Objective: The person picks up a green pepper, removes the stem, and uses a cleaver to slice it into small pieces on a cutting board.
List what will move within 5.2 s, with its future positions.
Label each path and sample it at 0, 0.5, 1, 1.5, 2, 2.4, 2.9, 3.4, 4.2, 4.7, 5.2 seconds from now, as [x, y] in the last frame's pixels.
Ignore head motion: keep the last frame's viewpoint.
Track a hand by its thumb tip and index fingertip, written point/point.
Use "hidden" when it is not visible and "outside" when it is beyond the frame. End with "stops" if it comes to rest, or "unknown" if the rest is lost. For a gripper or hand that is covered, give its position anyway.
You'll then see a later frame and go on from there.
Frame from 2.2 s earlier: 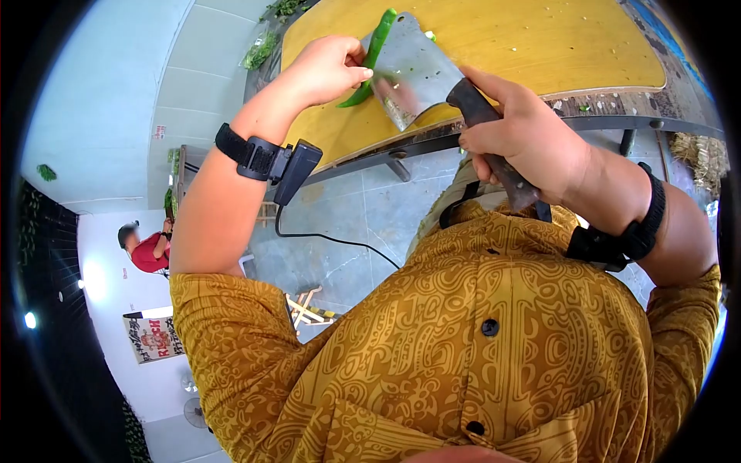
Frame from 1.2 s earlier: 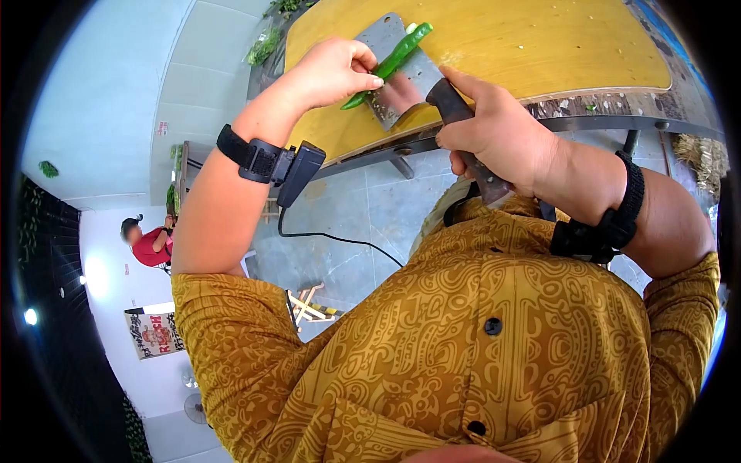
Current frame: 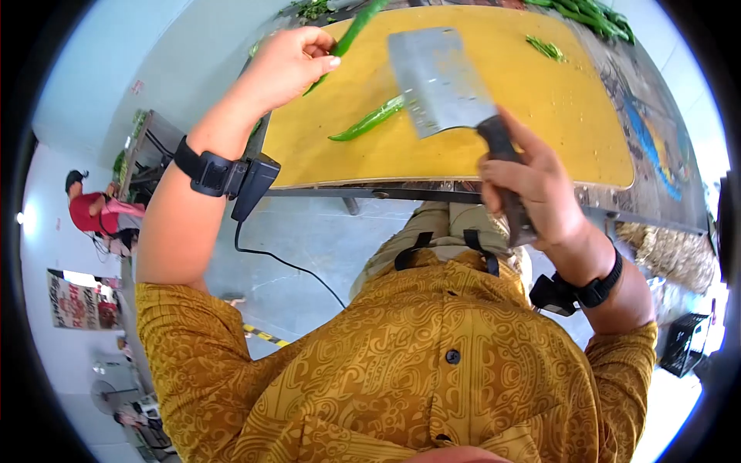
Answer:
steel cleaver with dark handle: [449, 93] [566, 33] [566, 43] [575, 52] [574, 60] [526, 57] [474, 73] [474, 68] [422, 117] [420, 123] [410, 114]
green pepper half: [344, 44] [347, 83] stops
green pepper half: [373, 119] [373, 119] [379, 119] [383, 98] [404, 100] [390, 116] [372, 125] [369, 128] [374, 134] [358, 141] [375, 134]
left hand: [338, 63]/[336, 54] [333, 94]/[332, 83] [384, 116]/[377, 96] [380, 108]/[384, 92] [406, 136]/[399, 101] [430, 153]/[420, 108] [430, 157]/[414, 113] [429, 174]/[418, 125] [439, 189]/[425, 134] [438, 187]/[426, 137] [440, 187]/[427, 131]
right hand: [488, 168]/[490, 114] [585, 98]/[580, 85] [575, 123]/[577, 102] [583, 127]/[578, 107] [587, 125]/[582, 103] [582, 128]/[570, 88] [560, 110]/[549, 91] [542, 93]/[542, 88] [506, 121]/[495, 112] [508, 120]/[494, 112] [490, 114]/[475, 106]

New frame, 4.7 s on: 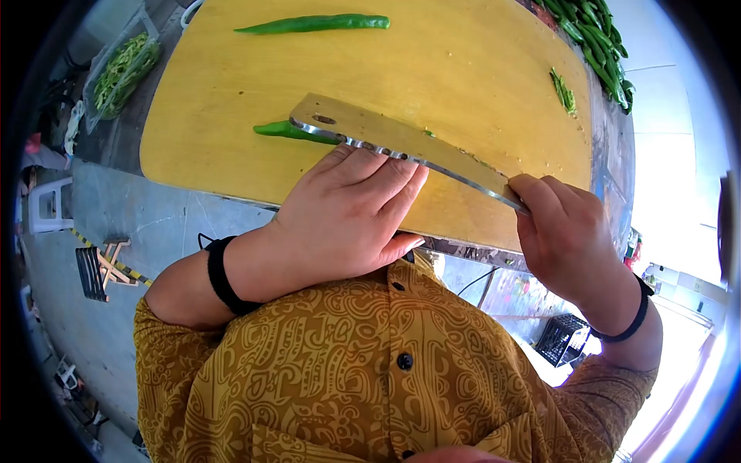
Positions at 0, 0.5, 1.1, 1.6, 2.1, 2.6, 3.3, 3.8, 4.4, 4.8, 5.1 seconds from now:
steel cleaver with dark handle: [411, 146] [399, 122] [394, 135] [379, 144] [390, 89] [392, 138] [394, 84] [404, 124] [391, 82] [391, 109] [392, 113]
green pepper half: [307, 133] [336, 129] [322, 129] [328, 129] [334, 128] [320, 132] [336, 129] [334, 128] [329, 128] [323, 130] [329, 128]
right hand: [525, 208]/[520, 199] [506, 184]/[496, 166] [510, 206]/[503, 186] [511, 208]/[494, 182] [494, 167]/[491, 155] [510, 210]/[503, 195] [488, 176]/[495, 170] [505, 210]/[512, 204] [484, 164]/[496, 168] [494, 192]/[507, 193] [495, 200]/[505, 198]

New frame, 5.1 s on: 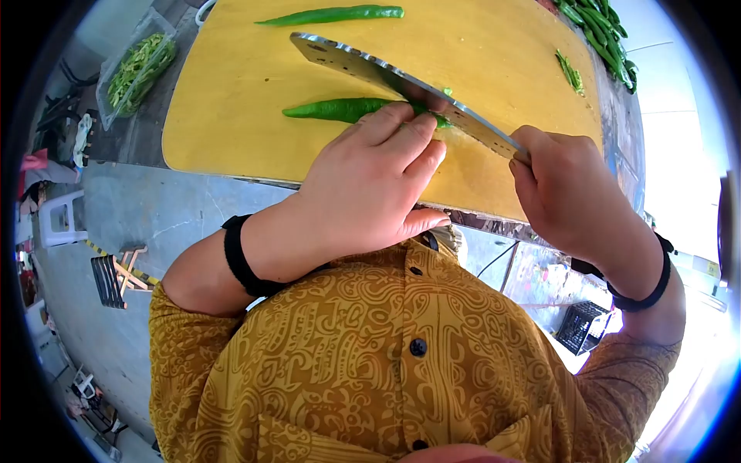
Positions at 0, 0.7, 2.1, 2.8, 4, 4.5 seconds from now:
steel cleaver with dark handle: [417, 93] [440, 53] [430, 57] [435, 65] [429, 65] [423, 78]
left hand: [429, 212]/[440, 146] [447, 221]/[447, 150] [420, 213]/[420, 149] [419, 212]/[418, 143] [413, 218]/[416, 145] [405, 220]/[413, 150]
right hand: [518, 168]/[528, 166] [514, 125]/[522, 126] [509, 138]/[519, 138] [518, 144]/[527, 143] [486, 137]/[492, 131] [501, 153]/[512, 154]

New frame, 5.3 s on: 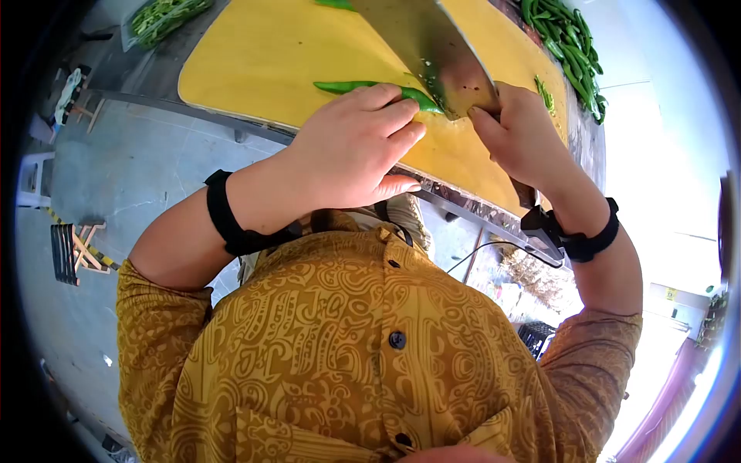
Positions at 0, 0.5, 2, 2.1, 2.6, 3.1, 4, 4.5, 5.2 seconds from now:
steel cleaver with dark handle: [434, 52] [452, 66] [432, 73] [429, 68] [456, 57] [442, 73] [446, 66] [426, 66] [442, 67]
green pepper half: [370, 87] [423, 100] [401, 92] [403, 92] [414, 99] [410, 97] stops
left hand: [403, 182]/[418, 128] [398, 167]/[413, 109] [384, 167]/[388, 102] [381, 168]/[389, 102] [380, 163]/[401, 105] [377, 168]/[397, 105] [376, 163]/[390, 105] stops
right hand: [479, 111]/[480, 112] [501, 131]/[504, 135] [494, 138]/[502, 139] [484, 129]/[491, 133] [492, 113]/[496, 116] [496, 142]/[507, 147] [490, 124]/[501, 129] [479, 121]/[490, 126] [481, 125]/[494, 130]

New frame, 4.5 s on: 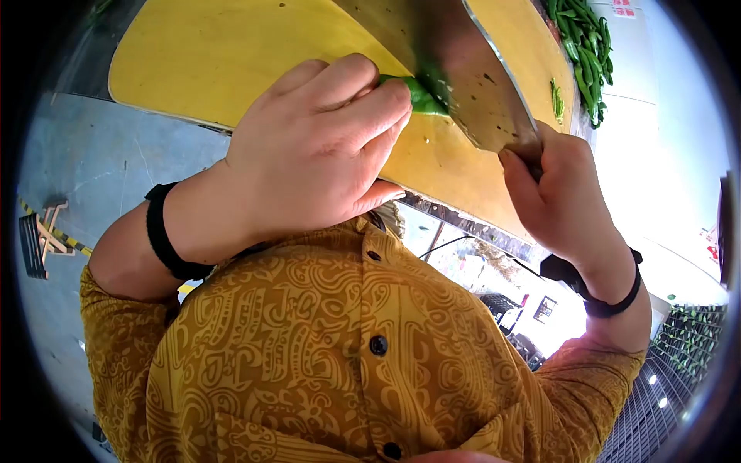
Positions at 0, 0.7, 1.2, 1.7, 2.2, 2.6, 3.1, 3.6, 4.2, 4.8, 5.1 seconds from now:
steel cleaver with dark handle: [454, 64] [480, 76] [448, 63] [486, 66] [457, 71] [449, 58] [494, 80] [471, 79] [457, 62] [583, 99] [464, 77]
green pepper half: [419, 96] [423, 104] [416, 98] [418, 106] [417, 110] [418, 108] [433, 119] [413, 105] [402, 83] [426, 119] [423, 121]
left hand: [372, 184]/[399, 110] [367, 178]/[397, 112] [371, 185]/[392, 111] [369, 179]/[392, 116] [364, 184]/[387, 114] [367, 181]/[390, 115] [386, 185]/[416, 123] [358, 174]/[389, 103] [362, 173]/[380, 105] [369, 178]/[399, 120] [366, 179]/[393, 120]
right hand: [507, 154]/[517, 161] [511, 165]/[521, 168] [499, 157]/[505, 160] [507, 147]/[516, 144] [503, 163]/[511, 167] [480, 132]/[487, 129] [517, 164]/[525, 167] [508, 180]/[516, 182] [506, 154]/[516, 161] [561, 190]/[560, 177] [501, 176]/[514, 181]

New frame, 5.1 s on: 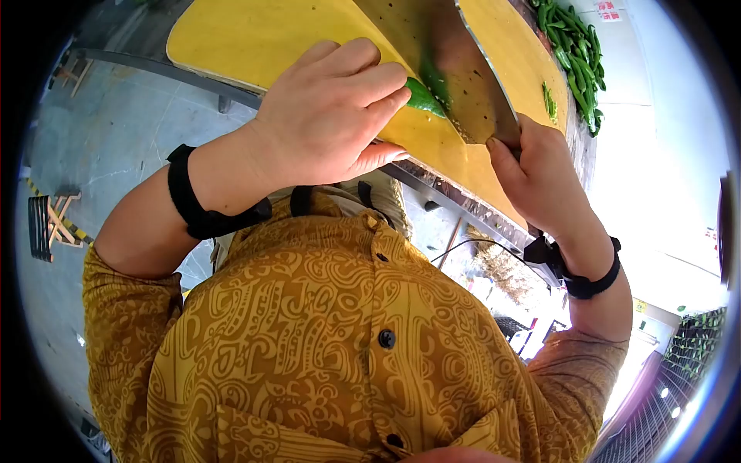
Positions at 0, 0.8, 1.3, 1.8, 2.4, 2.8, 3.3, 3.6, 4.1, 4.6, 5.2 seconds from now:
steel cleaver with dark handle: [454, 64] [464, 71] [446, 57] [477, 63] [441, 57] [467, 49] [443, 52] [440, 52] [468, 50] [448, 56] [453, 59]
green pepper half: [423, 97] [427, 94] [420, 86] [423, 87] [417, 85] [422, 82] [418, 83] [417, 83] [426, 84] [418, 82] [420, 86]
right hand: [493, 142]/[505, 149] [506, 156]/[513, 158] [489, 123]/[495, 128] [505, 133]/[512, 135] [490, 127]/[498, 134] [490, 113]/[497, 119] [491, 120]/[503, 127] [481, 111]/[489, 118] [492, 109]/[498, 107] [489, 122]/[499, 129] [495, 125]/[502, 126]

